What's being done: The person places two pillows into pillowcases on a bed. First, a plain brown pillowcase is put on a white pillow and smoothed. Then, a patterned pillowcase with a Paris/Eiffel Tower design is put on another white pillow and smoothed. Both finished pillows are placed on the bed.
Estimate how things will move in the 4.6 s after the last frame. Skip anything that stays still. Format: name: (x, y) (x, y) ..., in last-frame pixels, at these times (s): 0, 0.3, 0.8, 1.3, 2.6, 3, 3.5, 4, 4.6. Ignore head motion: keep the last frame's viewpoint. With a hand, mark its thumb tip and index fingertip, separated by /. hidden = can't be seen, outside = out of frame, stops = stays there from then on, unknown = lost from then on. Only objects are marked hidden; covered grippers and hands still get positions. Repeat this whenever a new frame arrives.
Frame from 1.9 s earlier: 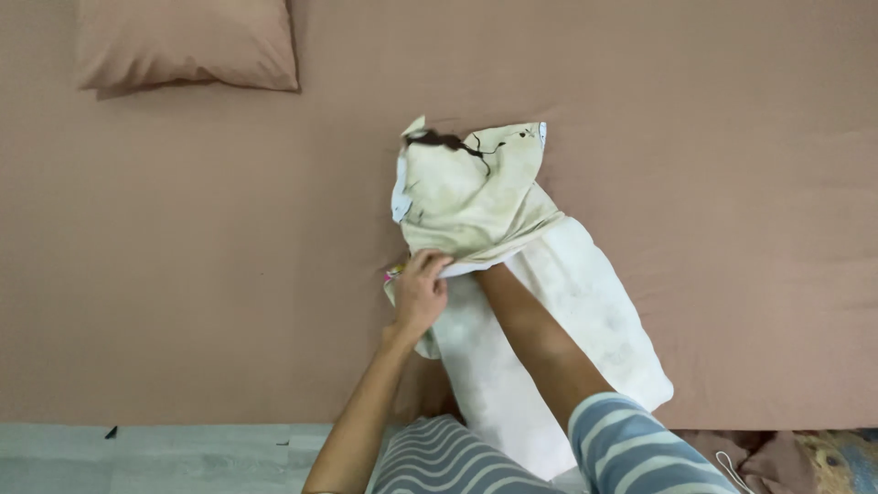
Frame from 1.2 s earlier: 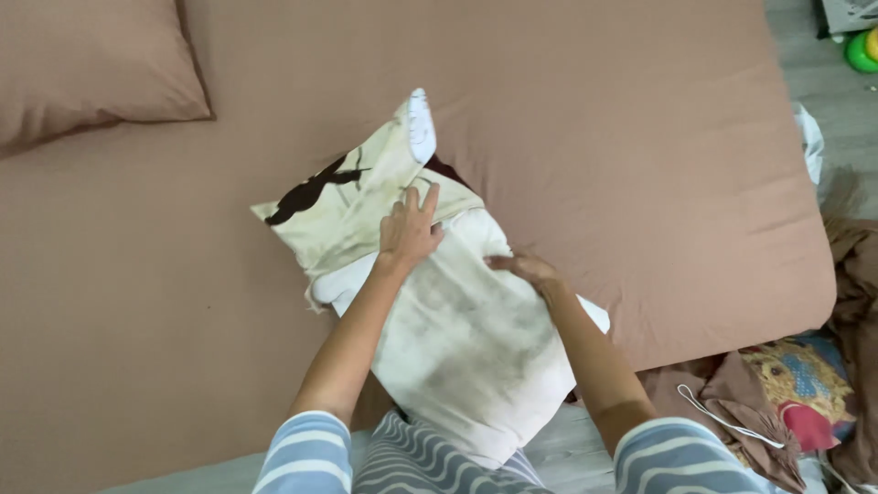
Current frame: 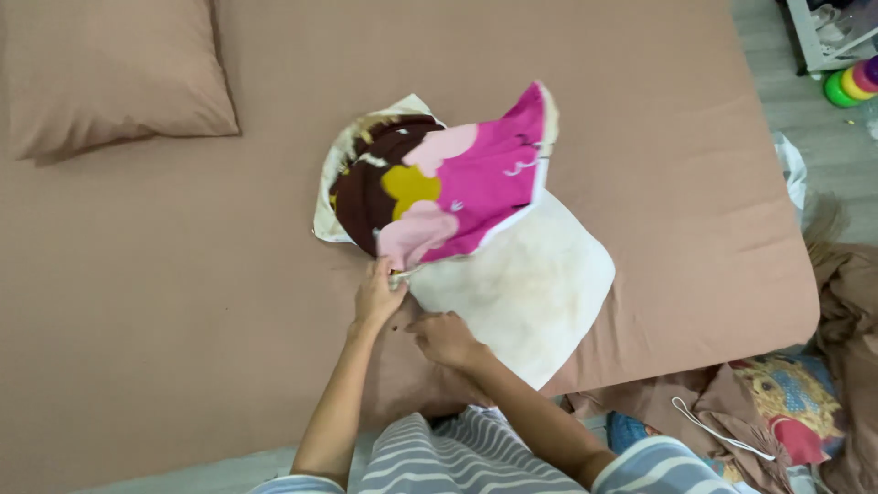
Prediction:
Paris patterned pillowcase: (432, 178) (415, 192) (434, 247) (420, 223) (406, 220) (493, 267) (490, 274) (503, 209) (442, 230)
white pillow: (521, 281) (521, 281) (563, 304) (534, 308) (516, 318) (594, 366) (589, 369) (540, 330) (499, 339)
left hand: (406, 280)/(394, 257) (456, 253)/(447, 224) (468, 337)/(470, 343) (421, 315)/(414, 311) (380, 281)/(380, 254) (490, 371)/(497, 362) (516, 381)/(509, 376) (438, 343)/(437, 327) (499, 320)/(498, 293)
right hand: (424, 337)/(410, 327) (462, 310)/(452, 293) (471, 307)/(468, 284) (522, 211)/(541, 197) (470, 237)/(469, 221) (625, 288)/(623, 285) (534, 376)/(533, 385) (441, 317)/(428, 331) (543, 330)/(544, 327)

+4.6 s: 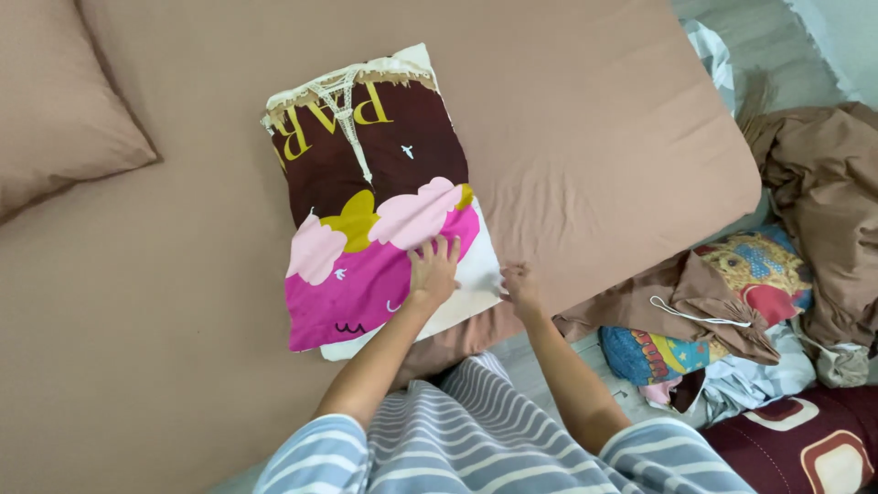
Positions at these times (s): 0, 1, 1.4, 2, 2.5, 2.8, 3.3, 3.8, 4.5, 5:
Paris patterned pillowcase: (373, 199) (385, 180) (381, 191) (363, 204) (330, 187) (431, 69) (430, 100) (464, 43) (363, 125) (371, 175)
white pillow: (460, 288) (418, 302) (426, 294) (340, 323) (327, 309) (386, 223) (419, 246) (450, 149) hidden hidden
left hand: (455, 270)/(447, 245) (354, 186)/(349, 179) (417, 220)/(414, 211) (430, 293)/(436, 284) (321, 252)/(324, 241) (178, 257)/(184, 251) (364, 182)/(356, 168) (371, 157)/(377, 133) (382, 230)/(353, 150) (353, 162)/(350, 147)
right hand: (504, 268)/(506, 266) (495, 281)/(482, 285) (488, 291)/(477, 291) (454, 214)/(411, 209) (433, 159)/(384, 155) (556, 96)/(538, 61) (514, 111)/(476, 91) (412, 213)/(409, 187) (391, 203)/(384, 175) (506, 114)/(498, 99)

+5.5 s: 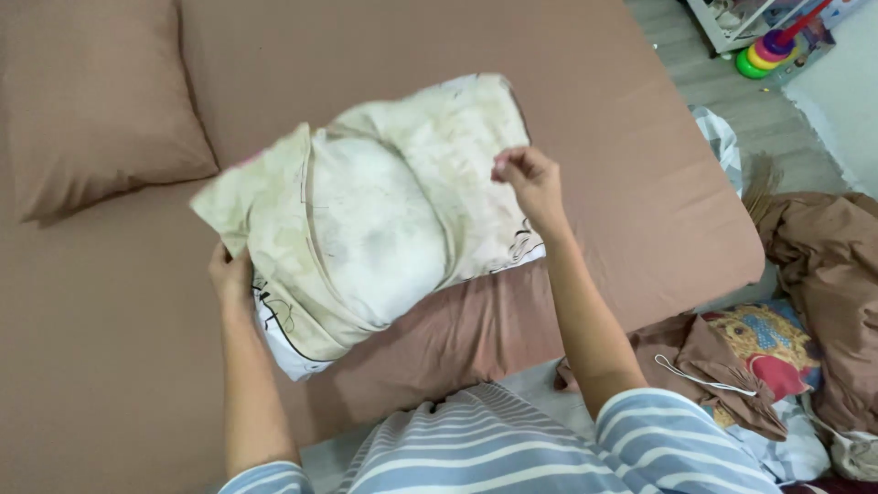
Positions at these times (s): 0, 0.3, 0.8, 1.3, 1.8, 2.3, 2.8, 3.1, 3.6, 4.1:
Paris patterned pillowcase: (391, 206) (398, 244) (397, 238) (424, 249) (446, 240) (443, 240) (444, 238) (443, 229) (436, 228) (446, 235)
white pillow: (373, 226) (364, 285) (334, 254) hidden hidden hidden (364, 249) hidden hidden hidden
left hand: (250, 244)/(224, 236) (358, 285)/(363, 291) (396, 266)/(386, 257) (339, 298)/(336, 291) (402, 202)/(401, 203) (355, 198)/(344, 190) (332, 224)/(323, 226) (334, 190)/(334, 192) (407, 191)/(397, 168) (365, 320)/(341, 307)
right hand: (502, 165)/(499, 161) (525, 251)/(523, 245) (544, 260)/(540, 268) (565, 253)/(576, 251) (430, 294)/(435, 271) (408, 304)/(405, 295) (382, 325)/(399, 303) (391, 324)/(399, 311) (450, 299)/(454, 299) (527, 247)/(525, 242)

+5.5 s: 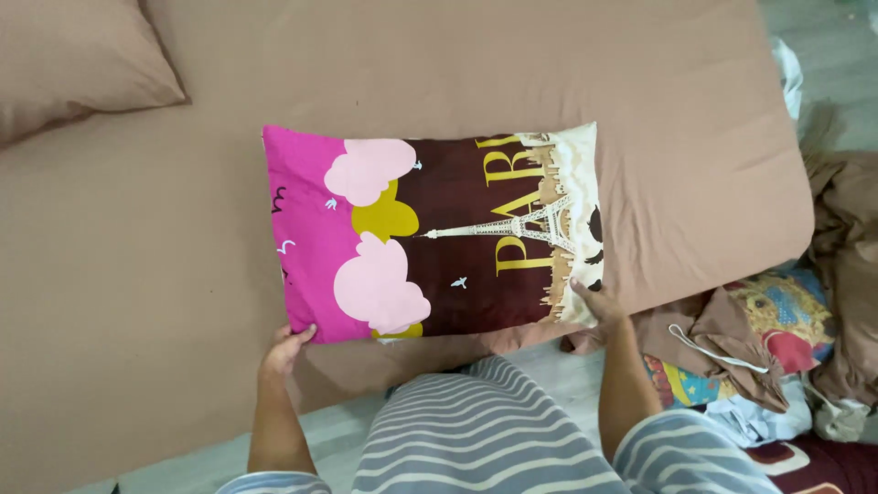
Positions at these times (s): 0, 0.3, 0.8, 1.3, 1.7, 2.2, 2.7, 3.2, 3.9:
Paris patterned pillowcase: (432, 233) (427, 169) (389, 185) (410, 210) (412, 224) (412, 224) (361, 199) (273, 256) (152, 249)
left hand: (321, 320)/(318, 312) (179, 188)/(175, 180) (128, 132)/(116, 143) (246, 315)/(231, 307) (433, 243)/(428, 210) (238, 336)/(265, 339) (182, 133)/(168, 124) (157, 308)/(130, 319) outside
right hand: (573, 278)/(596, 273) (668, 171)/(671, 159) (648, 79)/(681, 70) (594, 259)/(606, 244) (429, 229)/(425, 200) (586, 198)/(587, 200) (520, 241)/(511, 232) (414, 255)/(420, 255) (298, 233)/(297, 228)

